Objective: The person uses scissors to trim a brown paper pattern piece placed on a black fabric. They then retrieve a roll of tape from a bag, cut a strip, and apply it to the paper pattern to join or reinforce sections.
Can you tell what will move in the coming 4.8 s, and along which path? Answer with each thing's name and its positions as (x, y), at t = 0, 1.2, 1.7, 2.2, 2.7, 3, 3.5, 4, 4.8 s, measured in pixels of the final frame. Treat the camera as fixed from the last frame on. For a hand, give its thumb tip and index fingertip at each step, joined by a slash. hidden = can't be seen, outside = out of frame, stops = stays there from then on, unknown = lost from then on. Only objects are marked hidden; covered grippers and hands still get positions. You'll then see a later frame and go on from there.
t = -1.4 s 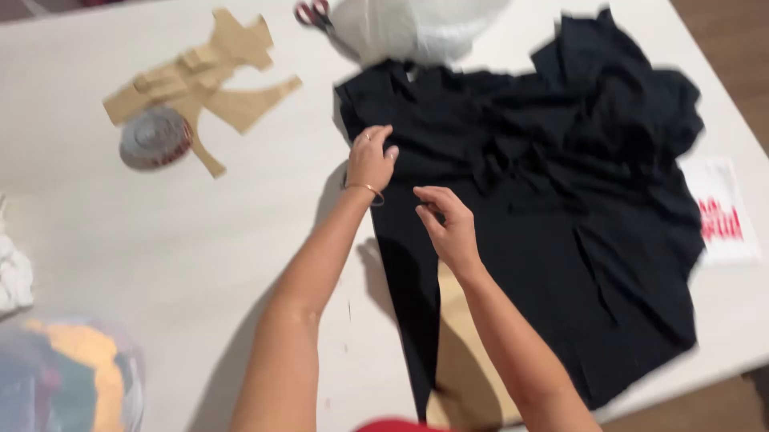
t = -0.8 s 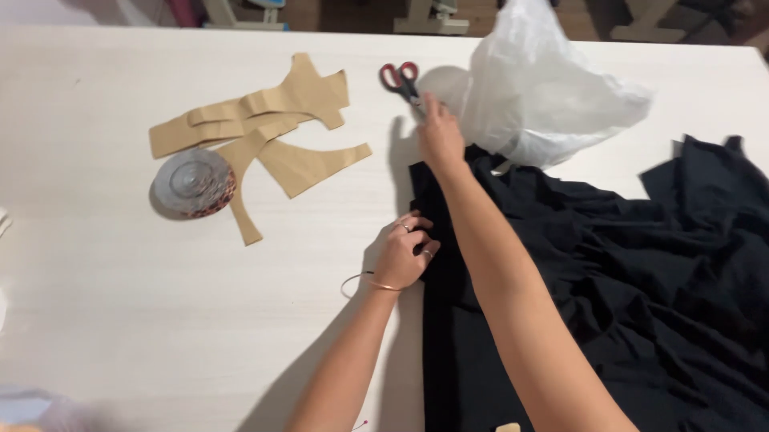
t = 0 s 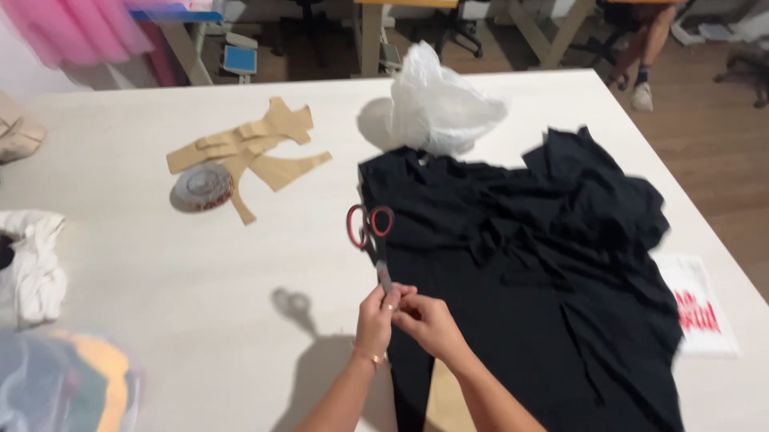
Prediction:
scissors with red and black handles: (377, 254) outside outside outside outside outside stops
brown paper pattern piece: (447, 402) (458, 427) (432, 383) (447, 407) (447, 397) stops
left hand: (398, 288)/(409, 290) (448, 381)/(433, 359) (398, 416)/(399, 417) outside (441, 431)/outside stops
right hand: (394, 315)/(397, 319) outside outside outside outside outside stops

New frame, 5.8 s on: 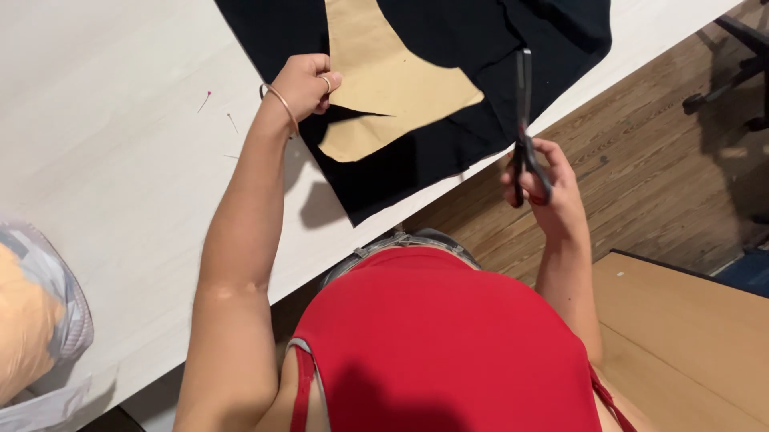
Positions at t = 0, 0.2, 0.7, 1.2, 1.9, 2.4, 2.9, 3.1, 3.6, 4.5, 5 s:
scissors with red and black handles: (524, 130) (493, 96) (474, 92) (474, 92) (474, 92) (474, 92) (474, 92) (474, 92) hidden hidden hidden
brown paper pattern piece: (379, 78) (377, 85) (369, 92) (360, 96) (357, 95) (365, 91) (365, 91) (365, 91) hidden hidden hidden
left hand: (338, 78)/(332, 86) (336, 84)/(337, 81) (344, 151)/(324, 126) (297, 136)/(315, 124) (297, 125)/(310, 120) (267, 201)/(254, 190) (144, 347)/(119, 339) outside outside outside outside
right hand: (519, 176)/(525, 146) (488, 139)/(501, 120) (433, 104)/(426, 77) (384, 138)/(358, 124) (378, 147)/(364, 142) (301, 182)/(270, 161) (122, 347)/(60, 340) outside outside outside outside

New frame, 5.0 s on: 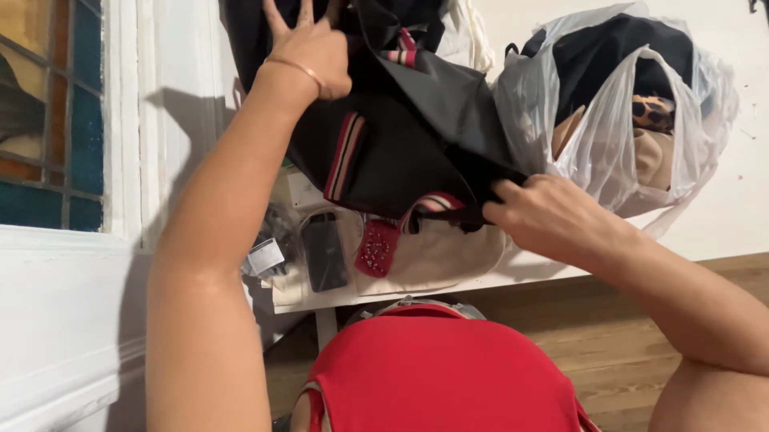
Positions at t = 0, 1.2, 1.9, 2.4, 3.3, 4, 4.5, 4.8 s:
black tote bag with striped handles: (390, 120) (384, 110) (379, 155) (405, 148) (382, 134) (627, 146) hidden hidden
roll of masking tape: hidden hidden (380, 186) (380, 186) (375, 87) outside outside outside
left hand: (328, 80)/(326, 76) (257, 140)/(266, 124) (259, 168)/(278, 70) (272, 178)/(299, 93) (242, 121)/(242, 127) outside outside outside
right hand: (516, 209)/(506, 220) (425, 112)/(452, 91) (365, 177)/(318, 136) (480, 64)/(464, 47) (417, 98)/(397, 90) outside outside outside

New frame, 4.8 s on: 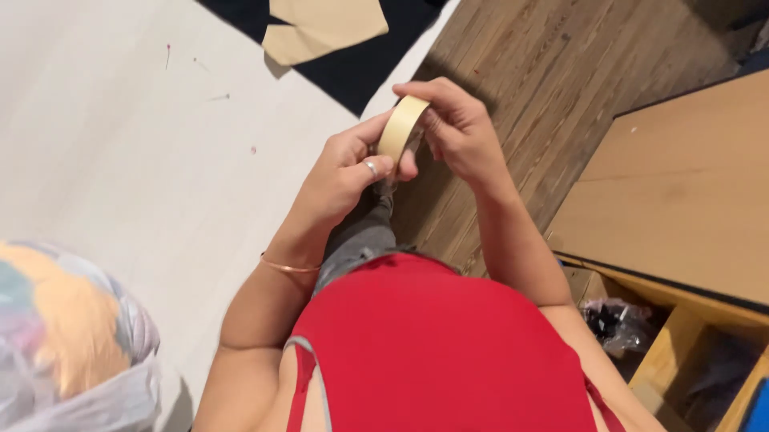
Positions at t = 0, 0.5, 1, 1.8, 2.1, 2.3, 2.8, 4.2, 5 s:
roll of masking tape: (402, 134) outside outside outside outside outside outside outside outside
left hand: (396, 161)/(413, 110) outside outside outside outside outside outside outside outside
right hand: (417, 105)/(402, 82) outside outside outside outside outside outside outside outside

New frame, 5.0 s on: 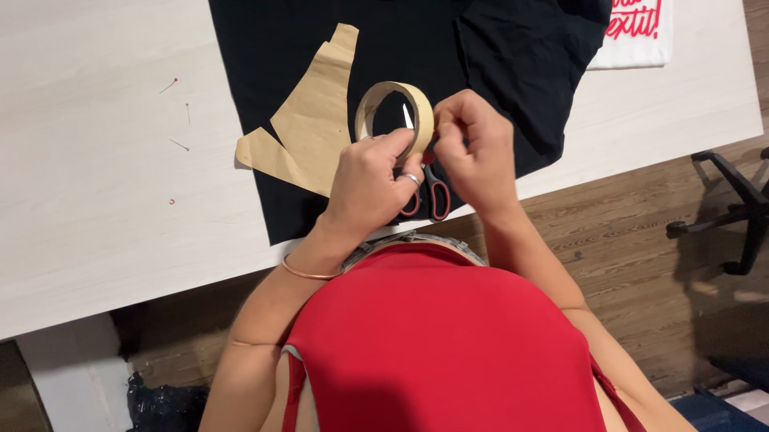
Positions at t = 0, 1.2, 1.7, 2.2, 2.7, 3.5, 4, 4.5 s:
roll of masking tape: (394, 120) (415, 137) (415, 161) (367, 178) (310, 169) (246, 136) (222, 148) (211, 135)
left hand: (421, 155)/(407, 165) (437, 175)/(420, 182) (442, 185)/(426, 184) (378, 175)/(373, 167) (314, 146)/(292, 116) (267, 170)/(266, 152) (248, 180)/(249, 167) (227, 163)/(205, 106)
right hand: (445, 123)/(441, 130) (466, 139)/(462, 128) (469, 136)/(463, 143) (430, 170)/(430, 131) (333, 137)/(321, 141) (272, 124)/(255, 127) (241, 134)/(229, 143) (252, 95)/(243, 104)

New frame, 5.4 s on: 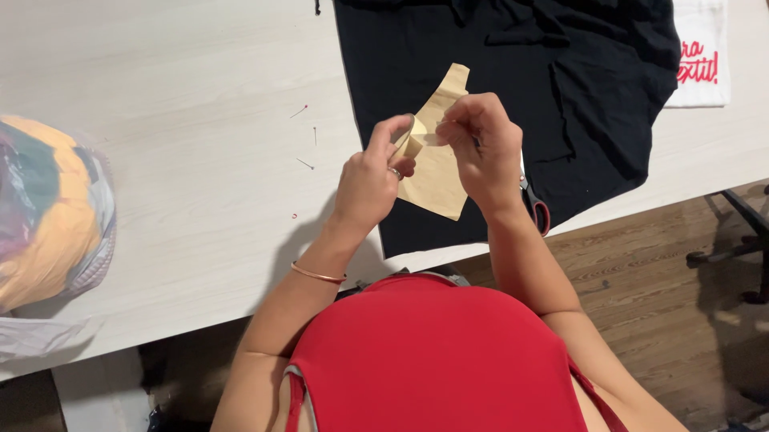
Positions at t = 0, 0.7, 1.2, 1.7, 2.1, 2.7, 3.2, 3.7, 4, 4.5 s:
roll of masking tape: (405, 142) (399, 177) (376, 182) (379, 186) (379, 194) (364, 217) (183, 231) (160, 231) stops
strip of masking tape: (430, 140) (440, 155) (421, 203) (440, 176) (427, 203) (439, 174) (511, 154) (434, 187) (439, 190) (410, 214)
left hand: (401, 160)/(408, 122) (401, 203)/(398, 156) (384, 193)/(402, 188) (387, 195)/(398, 193) (385, 197)/(398, 187) (377, 211)/(387, 223) (251, 233)/(192, 198) (397, 158)/(406, 157) (404, 179)/(398, 144) (410, 211)/(412, 178)
right hand: (442, 118)/(449, 115) (465, 117)/(473, 113) (450, 191)/(446, 212) (503, 135)/(515, 137) (501, 229)/(488, 194) (512, 106)/(531, 107) (580, 124)/(580, 122) (488, 170)/(508, 162) (485, 192)/(510, 188) (409, 217)/(411, 216)

